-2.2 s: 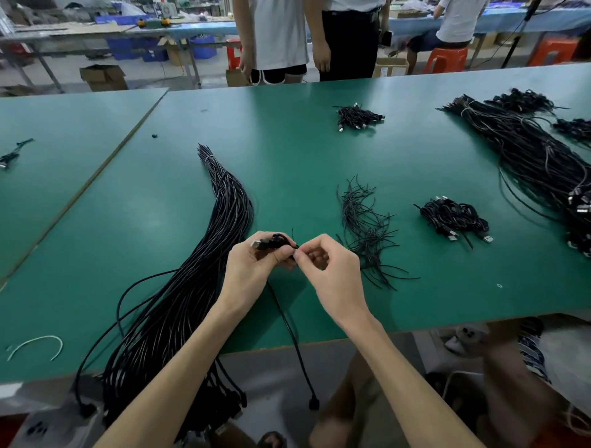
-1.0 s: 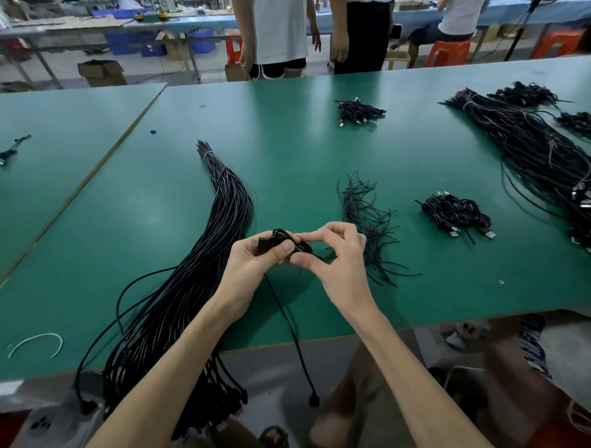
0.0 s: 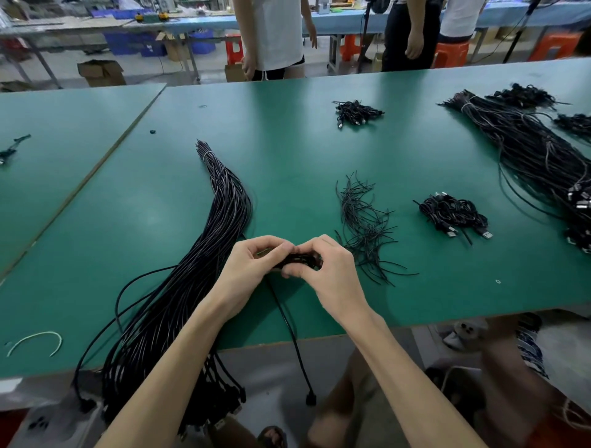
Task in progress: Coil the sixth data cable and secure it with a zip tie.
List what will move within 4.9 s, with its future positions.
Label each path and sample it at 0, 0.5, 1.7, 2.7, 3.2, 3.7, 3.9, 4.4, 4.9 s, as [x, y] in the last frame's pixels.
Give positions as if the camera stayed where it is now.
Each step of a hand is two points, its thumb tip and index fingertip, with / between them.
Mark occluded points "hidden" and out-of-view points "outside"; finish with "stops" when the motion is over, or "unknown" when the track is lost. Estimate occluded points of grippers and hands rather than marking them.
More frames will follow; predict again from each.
coiled black USB cable: [295, 259] [295, 261] [297, 258] [298, 246] [301, 247] stops
left hand: [289, 245]/[294, 251] [289, 250]/[284, 249] [286, 258]/[294, 248] [291, 246]/[293, 238] [293, 247]/[295, 239] [293, 248]/[294, 238] [302, 260]/[298, 239] [292, 256]/[288, 252] [294, 256]/[289, 260]
right hand: [283, 268]/[292, 256] [285, 267]/[294, 254] [287, 266]/[294, 256] [295, 255]/[309, 238] [292, 256]/[301, 246] [301, 253]/[303, 247] [304, 251]/[305, 247] [302, 254]/[300, 247] [303, 256]/[300, 249]

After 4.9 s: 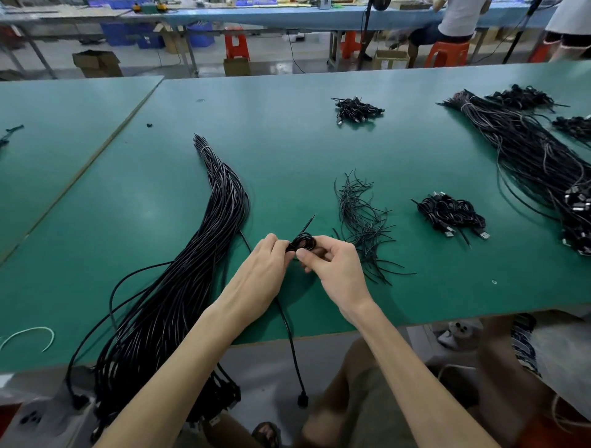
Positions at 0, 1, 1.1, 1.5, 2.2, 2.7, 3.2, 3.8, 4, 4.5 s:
coiled black USB cable: [300, 242] [297, 238] [298, 238] [293, 240] [287, 237] [285, 249] [286, 248] [287, 244] [282, 247] [287, 247]
left hand: [291, 252]/[285, 257] [287, 247]/[282, 247] [288, 248]/[285, 249] [293, 248]/[289, 235] [292, 234]/[284, 252] [284, 244]/[297, 251] [279, 251]/[291, 235] [289, 253]/[292, 246] [285, 247]/[290, 248] [271, 235]/[284, 222]
right hand: [299, 252]/[297, 246] [297, 248]/[296, 249] [298, 249]/[298, 250] [295, 251]/[296, 255] [293, 257]/[291, 259] [291, 256]/[295, 261] [295, 253]/[296, 260] [290, 256]/[296, 263] [290, 256]/[295, 264] [296, 253]/[300, 263]

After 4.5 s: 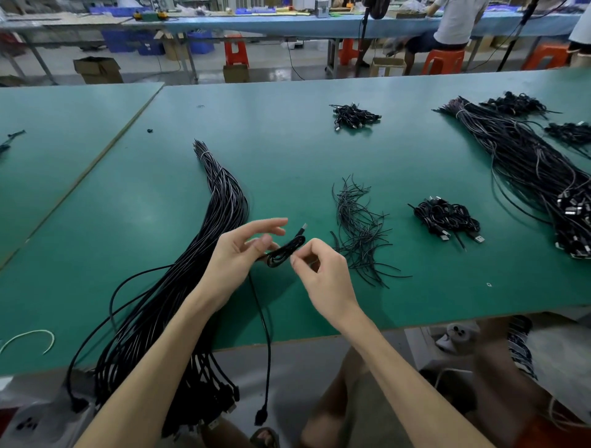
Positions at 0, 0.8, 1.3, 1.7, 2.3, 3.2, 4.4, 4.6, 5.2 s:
coiled black USB cable: [285, 250] [277, 256] [288, 247] [286, 252] [281, 255] [284, 246] [275, 258] [277, 249] [284, 251]
left hand: [270, 238]/[282, 225] [286, 243]/[277, 259] [278, 250]/[293, 229] [274, 259]/[294, 238] [289, 255]/[286, 254] [286, 254]/[284, 244] [279, 237]/[277, 255] [276, 238]/[278, 245] [282, 255]/[283, 244]
right hand: [294, 256]/[298, 266] [292, 259]/[291, 266] [297, 253]/[298, 260] [296, 254]/[298, 262] [294, 261]/[294, 268] [287, 261]/[292, 269] [287, 266]/[288, 274] [290, 257]/[294, 265] [293, 250]/[295, 259]

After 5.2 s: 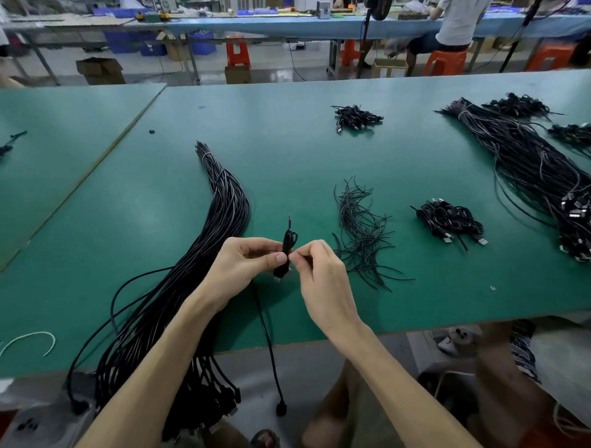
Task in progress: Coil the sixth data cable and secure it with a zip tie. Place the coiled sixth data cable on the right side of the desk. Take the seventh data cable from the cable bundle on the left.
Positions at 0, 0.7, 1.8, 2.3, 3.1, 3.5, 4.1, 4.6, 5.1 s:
coiled black USB cable: [285, 254] [285, 256] [317, 209] [420, 224] stops
left hand: [284, 257]/[284, 246] [284, 251]/[292, 257] [322, 199]/[321, 213] [421, 221]/[408, 231] [248, 222]/[246, 207] [240, 234]/[244, 222] [210, 236]/[222, 217] [211, 223]/[197, 220] [228, 226]/[220, 234]

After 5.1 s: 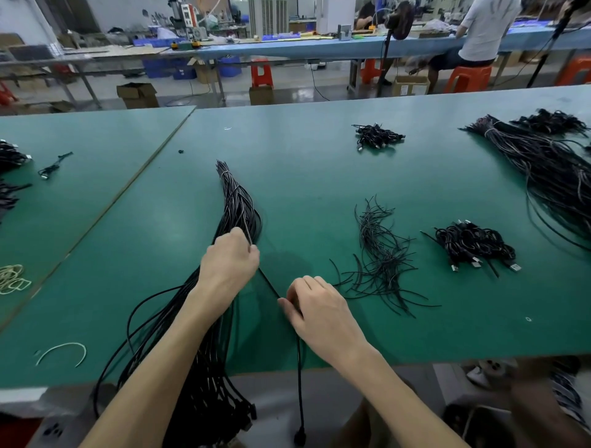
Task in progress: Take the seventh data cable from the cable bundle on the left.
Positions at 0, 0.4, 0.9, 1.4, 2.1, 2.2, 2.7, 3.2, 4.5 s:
black USB cable: [247, 231] [302, 257] [329, 259] [317, 209] [308, 248] [308, 249] [346, 252] [341, 257] [293, 272]
left hand: [252, 243]/[244, 251] [318, 297]/[309, 294] [307, 260]/[303, 284] [313, 170]/[325, 176] [305, 234]/[320, 233] [304, 238]/[316, 234] [312, 257]/[321, 254] [297, 240]/[309, 239] [238, 214]/[247, 226]
right hand: [280, 295]/[291, 300] [312, 264]/[302, 282] [354, 250]/[330, 266] [296, 267]/[282, 286] [309, 266]/[310, 296] [310, 263]/[309, 293] [337, 258]/[331, 269] [325, 264]/[325, 270] [304, 274]/[299, 284]

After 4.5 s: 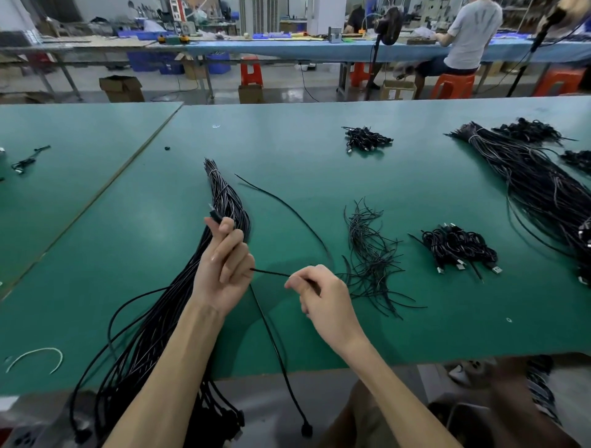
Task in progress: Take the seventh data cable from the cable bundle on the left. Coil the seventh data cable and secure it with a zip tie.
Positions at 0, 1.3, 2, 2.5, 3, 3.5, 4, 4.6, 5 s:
black USB cable: [282, 274] [309, 260] [299, 263] [290, 265] [278, 264] [279, 264] [292, 268] [304, 264] [305, 266]
left hand: [226, 215]/[236, 228] [291, 259]/[301, 260] [298, 258]/[311, 266] [289, 246]/[304, 259] [266, 233]/[282, 243] [266, 232]/[280, 244] [288, 245]/[285, 269] [303, 268]/[304, 264] [310, 268]/[304, 268]
right hand: [293, 276]/[288, 286] [314, 265]/[305, 270] [303, 271]/[295, 270] [299, 272]/[289, 279] [294, 273]/[287, 296] [286, 276]/[284, 299] [306, 266]/[299, 286] [319, 267]/[303, 267] [325, 266]/[307, 265]

